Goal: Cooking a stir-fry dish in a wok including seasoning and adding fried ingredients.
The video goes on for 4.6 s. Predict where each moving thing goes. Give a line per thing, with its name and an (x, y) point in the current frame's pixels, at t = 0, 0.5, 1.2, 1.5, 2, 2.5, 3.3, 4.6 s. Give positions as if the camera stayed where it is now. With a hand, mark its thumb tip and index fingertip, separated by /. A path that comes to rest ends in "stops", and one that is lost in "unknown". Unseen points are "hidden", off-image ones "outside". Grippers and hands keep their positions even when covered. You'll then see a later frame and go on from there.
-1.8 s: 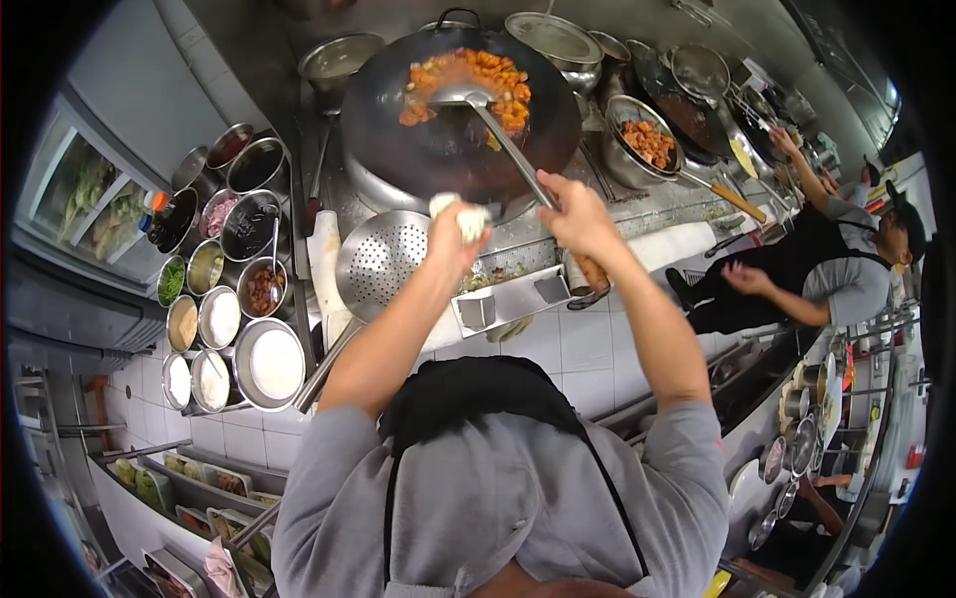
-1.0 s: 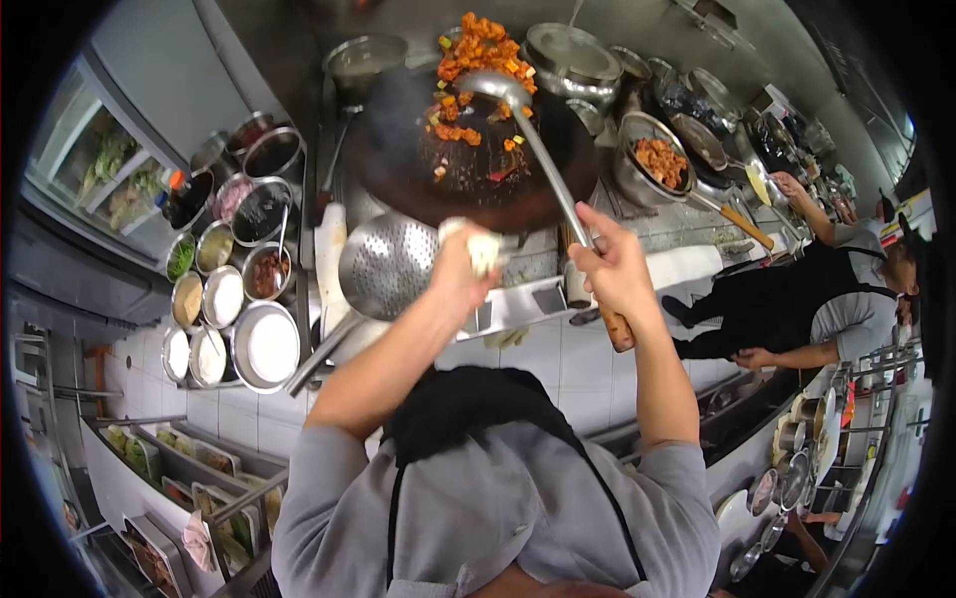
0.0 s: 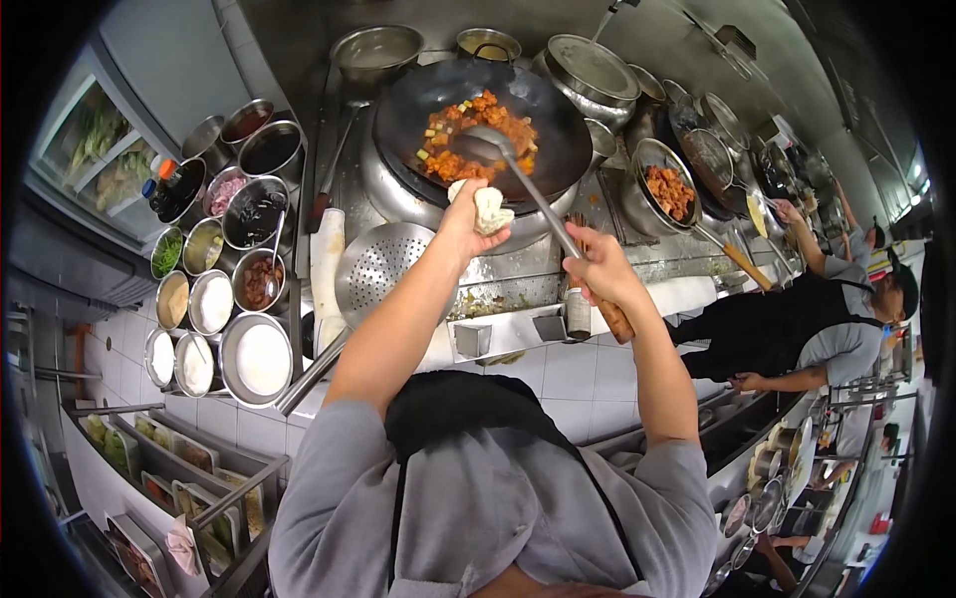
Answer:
large black wok: (482, 132) (484, 132) (495, 139) (495, 166) (515, 135) (499, 142) (488, 138) (503, 160)
steel ladle with wooden handle: (541, 203) (527, 197) (581, 237) (560, 214) (557, 204) (575, 231) stops
white cloth: (485, 208) (483, 209) (494, 205) (491, 272) (490, 232) (495, 211) (481, 201) (493, 261)
left hand: (484, 178)/(494, 188) (486, 180)/(489, 186) (492, 186)/(500, 188) (495, 239)/(498, 238) (487, 218)/(493, 219) (489, 190)/(500, 193) (478, 176)/(483, 179) (489, 228)/(496, 228)
right hand: (565, 256)/(567, 218) (550, 240)/(547, 208) (612, 281)/(600, 242) (583, 273)/(586, 229) (578, 253)/(580, 216) (602, 270)/(591, 233) (589, 284)/(598, 250) (599, 285)/(601, 248)

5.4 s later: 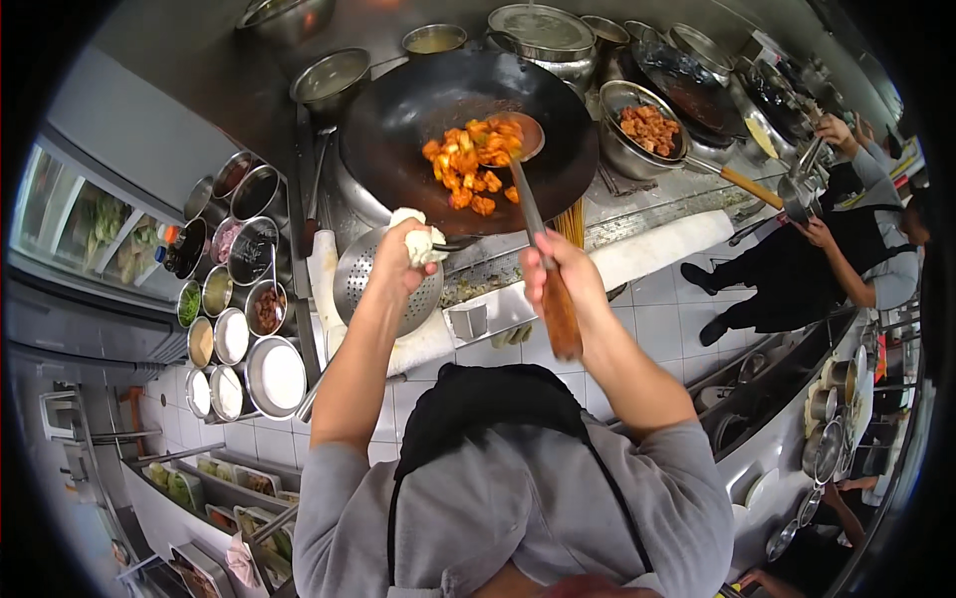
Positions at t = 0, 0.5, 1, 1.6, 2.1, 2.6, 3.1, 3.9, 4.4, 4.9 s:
large black wok: (468, 142) (470, 146) (461, 148) (445, 155) (458, 147) (451, 149) (454, 177) (690, 406) (680, 400) (677, 396)
steel ladle with wooden handle: (532, 212) (524, 253) (505, 244) (522, 239) (536, 228) (534, 243) (555, 290) (729, 543) (734, 521) (738, 526)
white cloth: (420, 239) (421, 261) (421, 259) (447, 264) (434, 257) (428, 255) (410, 291) (566, 406) (573, 398) (574, 392)
left hand: (427, 224)/(429, 223) (426, 238)/(429, 238) (424, 231)/(425, 232) (446, 242)/(446, 238) (441, 235)/(444, 236) (435, 236)/(438, 236) (420, 276)/(425, 269) (588, 405)/(595, 402) (594, 398)/(595, 395) (593, 391)/(594, 389)
right hand: (541, 231)/(531, 223) (550, 325)/(552, 321) (553, 325)/(554, 317) (566, 284)/(527, 297) (531, 244)/(525, 246) (539, 259)/(530, 257) (582, 335)/(556, 315) (717, 554)/(721, 540) (722, 523)/(720, 522) (726, 520)/(728, 518)

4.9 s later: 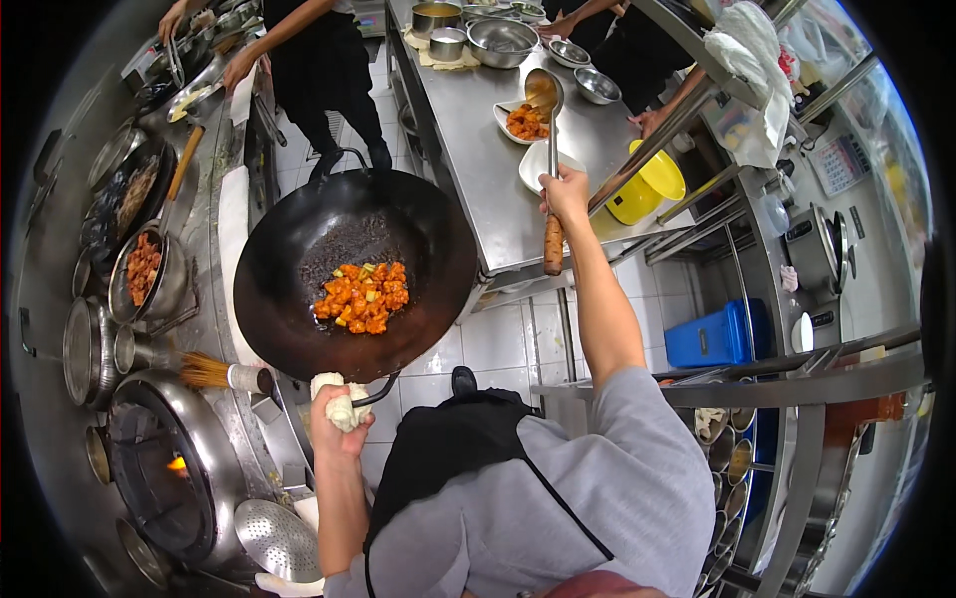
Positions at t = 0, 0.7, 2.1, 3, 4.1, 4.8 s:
large black wok: (356, 275) (347, 268) (341, 310) (376, 239) (361, 241) (345, 252)
steel ladle with wooden handle: (553, 157) (531, 172) (419, 337) (526, 238) (563, 234) (420, 261)
white cloth: (341, 404) (342, 391) (348, 411) (338, 359) (314, 351) (332, 361)
left hand: (339, 383)/(341, 378) (331, 360)/(334, 357) (344, 387)/(345, 385) (338, 337)/(342, 333) (317, 327)/(319, 324) (332, 338)/(334, 337)
right hand: (541, 174)/(542, 170) (547, 188)/(542, 191) (445, 344)/(433, 344) (550, 267)/(527, 255) (549, 266)/(563, 247) (457, 285)/(444, 253)

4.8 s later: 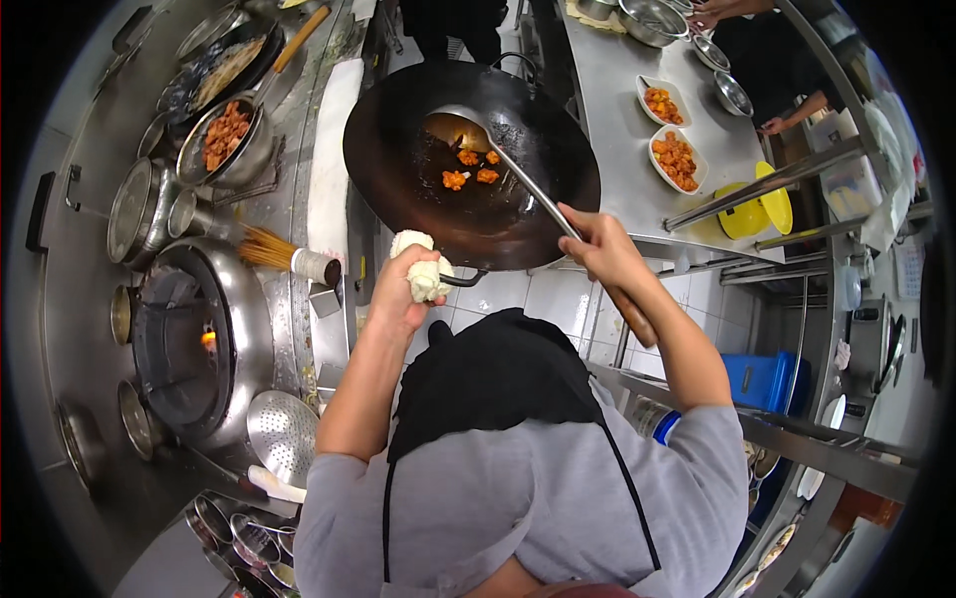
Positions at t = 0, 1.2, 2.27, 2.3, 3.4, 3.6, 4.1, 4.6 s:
large black wok: (472, 164) (463, 175) (475, 160) (470, 160) (458, 171) (425, 156) (268, 198) (211, 263)
steel ladle with wooden handle: (541, 199) (614, 213) (644, 190) (629, 201) (629, 214) (701, 214) (648, 154) (288, 265)
white cloth: (423, 271) (392, 288) (420, 265) (418, 267) (380, 279) (345, 286) (267, 368) (256, 403)
left hand: (431, 247)/(432, 247) (399, 261)/(403, 259) (421, 240)/(422, 240) (424, 239)/(425, 239) (385, 251)/(387, 249) (343, 256)/(348, 252) (244, 347)/(259, 339) (233, 387)/(239, 377)
right hand: (571, 235)/(566, 199) (645, 249)/(627, 233) (658, 213)/(652, 194) (639, 223)/(636, 203) (653, 267)/(640, 238) (674, 260)/(689, 237) (640, 230)/(650, 197) (311, 263)/(295, 244)

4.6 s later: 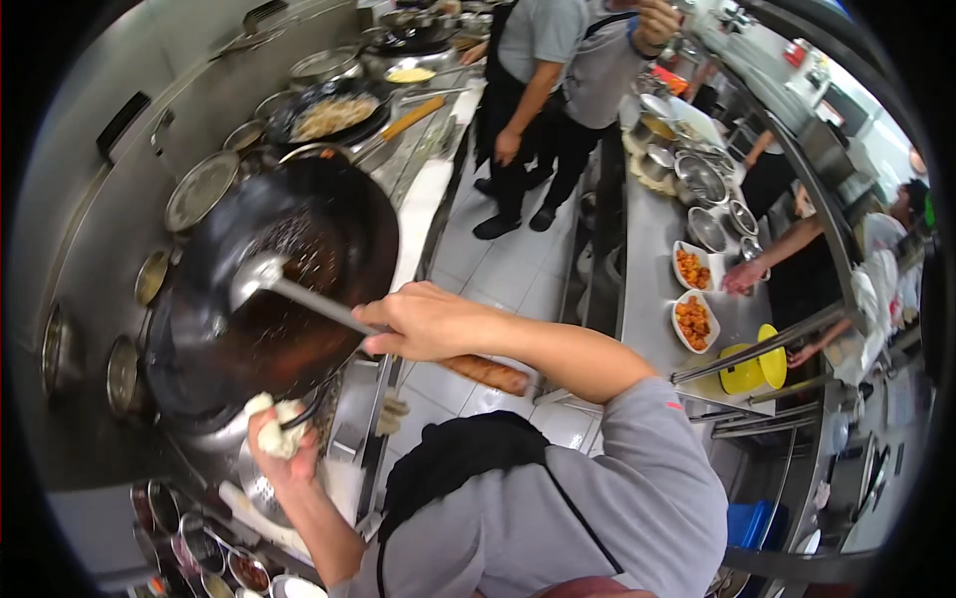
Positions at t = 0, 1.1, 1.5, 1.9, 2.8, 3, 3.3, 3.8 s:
large black wok: (275, 287) (220, 335) (202, 335) (204, 344) stops
steel ladle with wooden handle: (358, 324) (277, 297) (220, 285) (160, 256) (160, 268) (151, 281) (155, 277) (165, 239)
white cloth: (278, 428) (273, 414) (252, 384) (276, 401) (526, 527) (478, 539) (514, 538) (473, 545)
left hand: (262, 404)/(271, 398) (255, 401)/(257, 402) (235, 373)/(239, 372) (255, 391)/(259, 386) (506, 523)/(509, 521) (472, 532)/(472, 531) (503, 531)/(503, 534) (476, 537)/(476, 539)
right hand: (389, 333)/(377, 311) (388, 249)/(372, 229) (304, 304)/(290, 295) (194, 253)/(196, 250) (162, 262)/(165, 260) (155, 272)/(157, 269) (163, 266)/(166, 262) (201, 246)/(193, 236)

